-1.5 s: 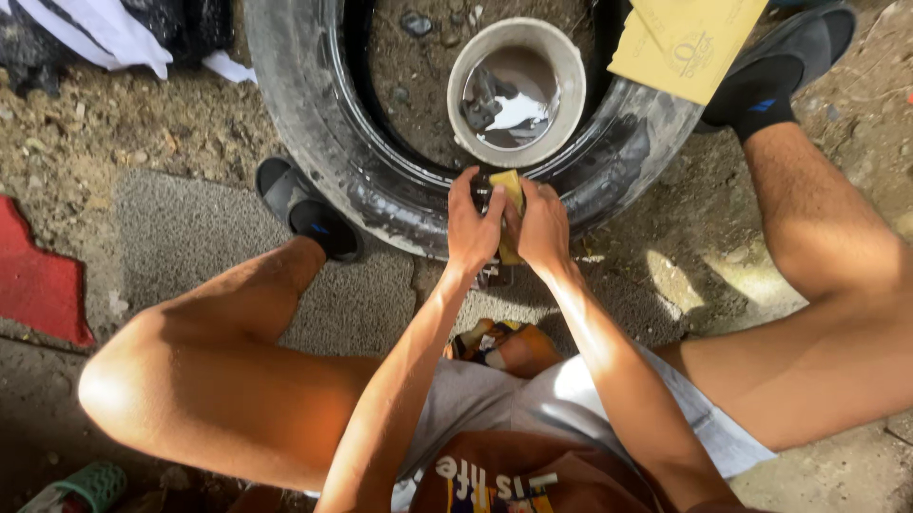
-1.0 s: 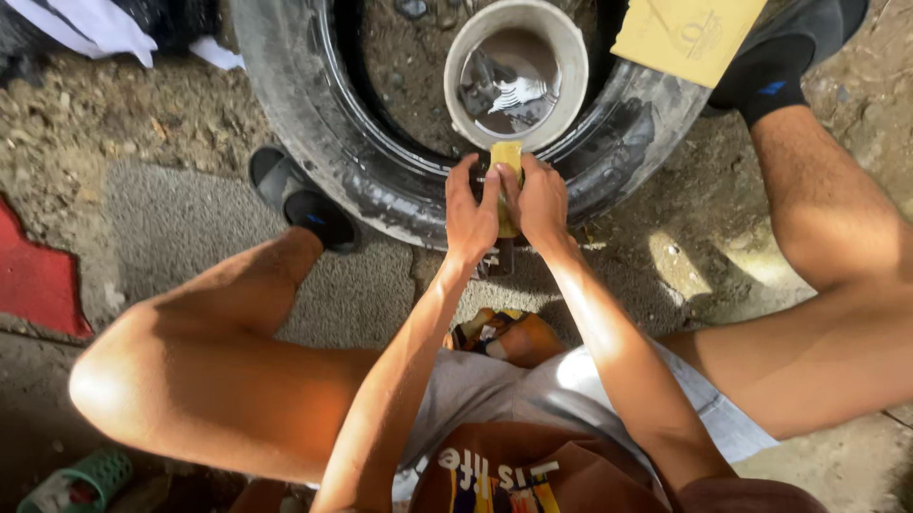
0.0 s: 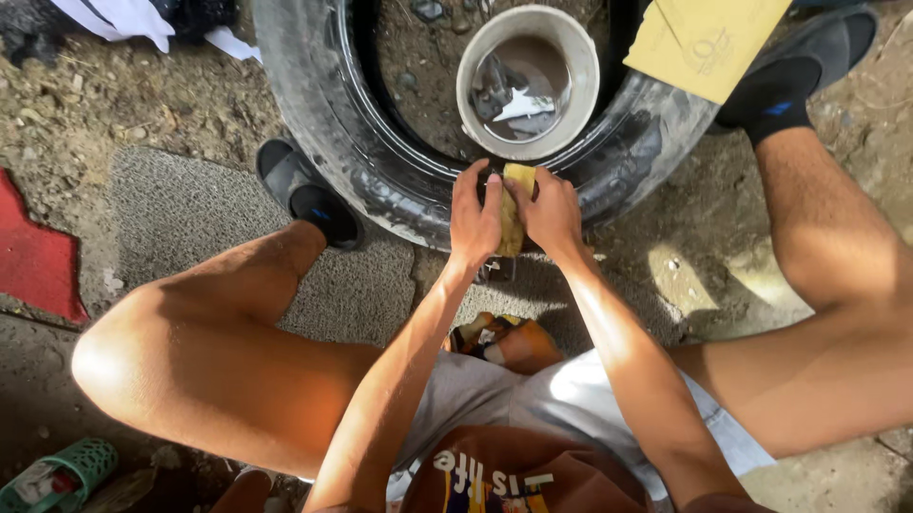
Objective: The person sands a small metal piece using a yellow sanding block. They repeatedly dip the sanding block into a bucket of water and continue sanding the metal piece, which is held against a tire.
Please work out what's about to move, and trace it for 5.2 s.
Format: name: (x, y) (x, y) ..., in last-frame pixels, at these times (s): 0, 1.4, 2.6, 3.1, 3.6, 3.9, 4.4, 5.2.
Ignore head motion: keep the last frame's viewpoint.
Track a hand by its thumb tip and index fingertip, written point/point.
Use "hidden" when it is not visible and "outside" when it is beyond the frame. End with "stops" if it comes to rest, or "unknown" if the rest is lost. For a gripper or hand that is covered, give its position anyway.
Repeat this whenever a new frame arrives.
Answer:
folded yellow sandpaper block: (514, 204) (499, 218) (500, 218) (503, 198) (532, 202) (513, 201) (537, 214) (530, 234)
left hand: (493, 178)/(485, 161) (461, 179)/(482, 165) (461, 179)/(483, 166) (464, 180)/(485, 166) (464, 178)/(482, 164) (467, 176)/(482, 163) (468, 178)/(482, 163) (494, 181)/(480, 160)
right hand: (509, 173)/(520, 172) (504, 180)/(513, 176) (505, 170)/(517, 175) (515, 161)/(530, 168) (537, 178)/(542, 166) (519, 179)/(536, 185) (540, 170)/(538, 172) (518, 192)/(529, 193)

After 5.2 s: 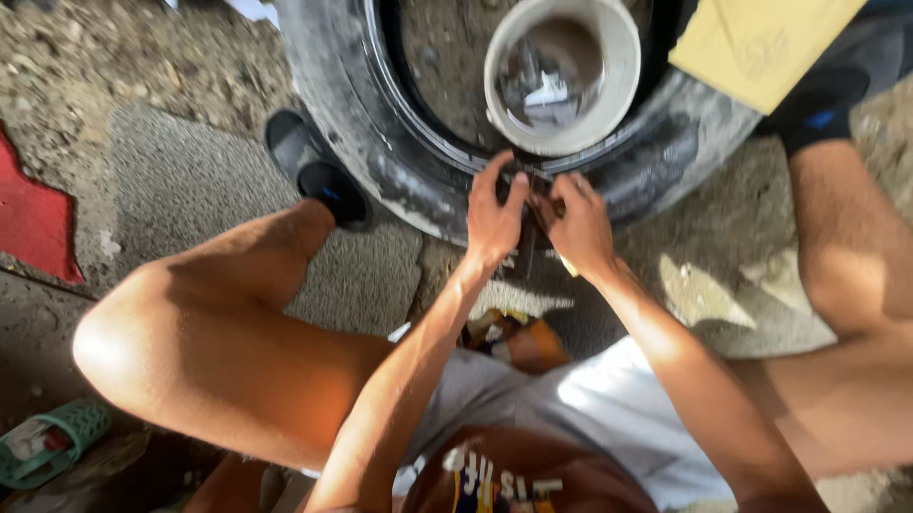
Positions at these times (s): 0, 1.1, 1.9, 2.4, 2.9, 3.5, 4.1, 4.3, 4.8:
folded yellow sandpaper block: (553, 235) (549, 231) (539, 168) (537, 224) (532, 212) (535, 215) (566, 188) (544, 200) (535, 188)
right hand: (545, 190)/(557, 192) (541, 216)/(551, 206) (546, 170)/(565, 176) (536, 189)/(540, 184) (538, 172)/(551, 182) (538, 170)/(550, 180) (570, 169)/(582, 156) (548, 184)/(563, 175) (533, 177)/(550, 172)

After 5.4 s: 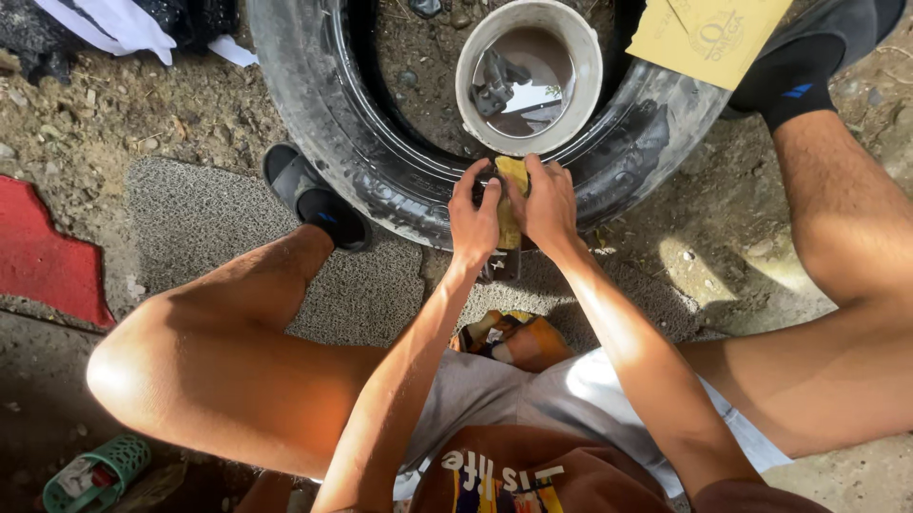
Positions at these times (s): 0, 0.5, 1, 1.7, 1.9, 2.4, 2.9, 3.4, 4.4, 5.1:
folded yellow sandpaper block: (509, 200) (509, 198) (508, 225) (508, 214) (507, 218) (510, 214) (508, 216) (506, 216) (518, 209) (517, 227)
right hand: (512, 183)/(522, 176) (509, 178)/(523, 177) (513, 183)/(511, 176) (506, 174)/(522, 175) (507, 175)/(519, 177) (513, 189)/(517, 178) (517, 188)/(518, 177) (519, 182)/(524, 171) (517, 174)/(537, 176) (526, 201)/(530, 192)

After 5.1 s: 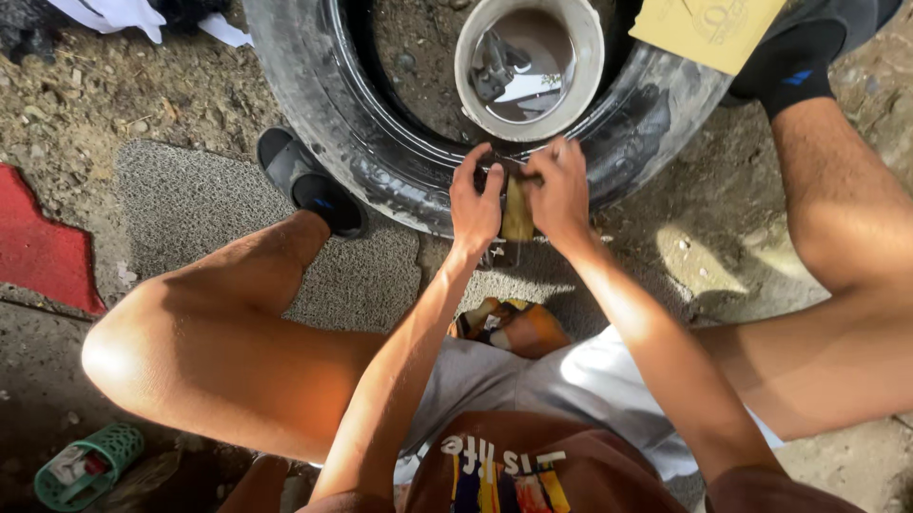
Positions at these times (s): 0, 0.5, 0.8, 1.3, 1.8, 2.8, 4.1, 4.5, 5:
folded yellow sandpaper block: (516, 211) (524, 247) (571, 187) (532, 106) (541, 128) (525, 100) (514, 189) (516, 180) (514, 188)
dark metal bracket: (501, 215) (506, 211) (504, 212) (503, 192) (497, 194) (494, 197) (500, 216) stops
left hand: (495, 165)/(485, 145) (507, 190)/(504, 151) (494, 184)/(496, 150) (494, 178)/(486, 129) (494, 177)/(473, 127) (460, 151)/(473, 129) (488, 167)/(488, 163) (490, 163)/(487, 156) (496, 161)/(490, 156)
right hand: (526, 185)/(530, 176) (529, 219)/(532, 210) (569, 154)/(578, 146) (515, 83)/(524, 78) (508, 113)/(513, 129) (501, 88)/(495, 108) (503, 189)/(513, 179) (514, 185)/(515, 177) (513, 181)/(509, 168)

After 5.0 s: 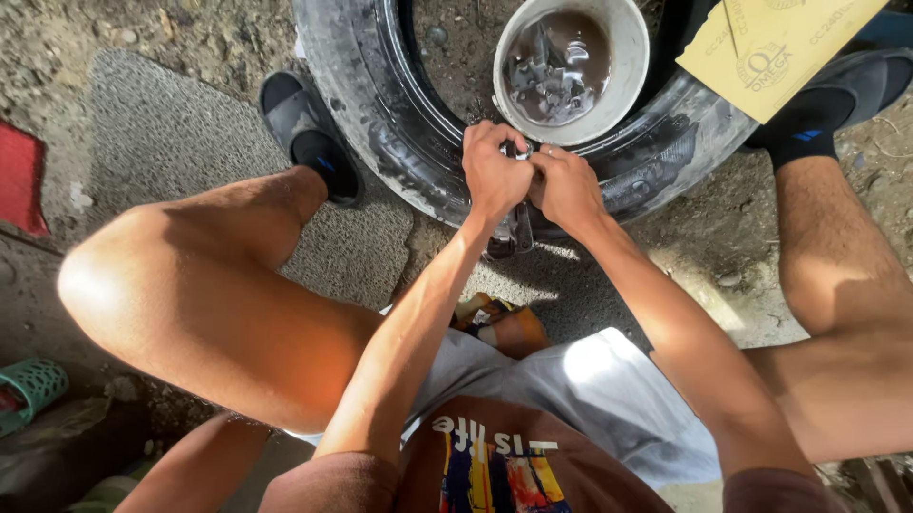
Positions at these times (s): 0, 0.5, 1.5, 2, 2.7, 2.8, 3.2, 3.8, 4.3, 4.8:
folded yellow sandpaper block: (533, 190) (529, 198) (536, 201) (529, 219) (586, 180) (584, 139) (548, 102) (516, 164) (523, 186) (518, 219)
dark metal bracket: (514, 214) (513, 210) (516, 216) (513, 210) (498, 197) (487, 187) (481, 170) (476, 184) (484, 200) (466, 178)
left hand: (521, 159)/(517, 153) (514, 156)/(516, 150) (514, 158)/(520, 151) (509, 159)/(517, 152) (468, 159)/(473, 150) (447, 155)/(451, 143) (444, 138)/(448, 126) (445, 137)/(447, 124) (478, 143)/(477, 137) (470, 251)/(502, 181)
right hand: (533, 183)/(533, 168) (524, 200)/(536, 191) (523, 195)/(542, 195) (522, 223)/(542, 229) (582, 170)/(592, 168) (579, 130)/(590, 126) (546, 82)/(555, 74) (490, 141)/(487, 155) (523, 195)/(527, 187) (513, 220)/(519, 220)

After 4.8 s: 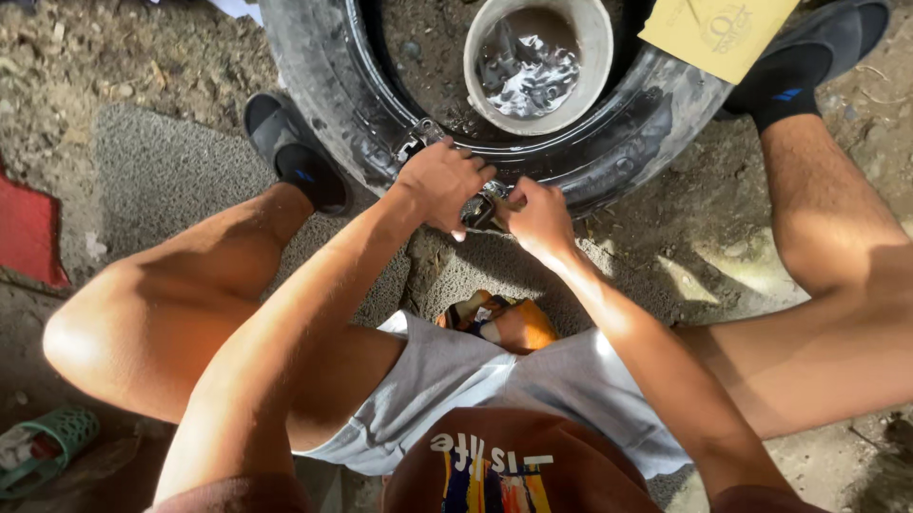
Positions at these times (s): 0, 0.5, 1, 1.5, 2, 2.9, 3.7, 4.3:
folded yellow sandpaper block: (506, 208) (492, 214) (501, 216) (546, 200) (486, 203) (510, 206) hidden hidden
left hand: (462, 244)/(485, 173) (446, 235)/(473, 191) (451, 214)/(455, 200) (450, 207)/(446, 205) (452, 213)/(452, 199) (457, 233)/(469, 187) (454, 224)/(465, 191) (448, 231)/(465, 196)
right hand: (501, 209)/(508, 209) (489, 214)/(508, 188) (493, 223)/(509, 191) (537, 191)/(548, 161) (481, 207)/(501, 190) (496, 202)/(508, 205) (494, 192)/(502, 202) (498, 205)/(509, 209)

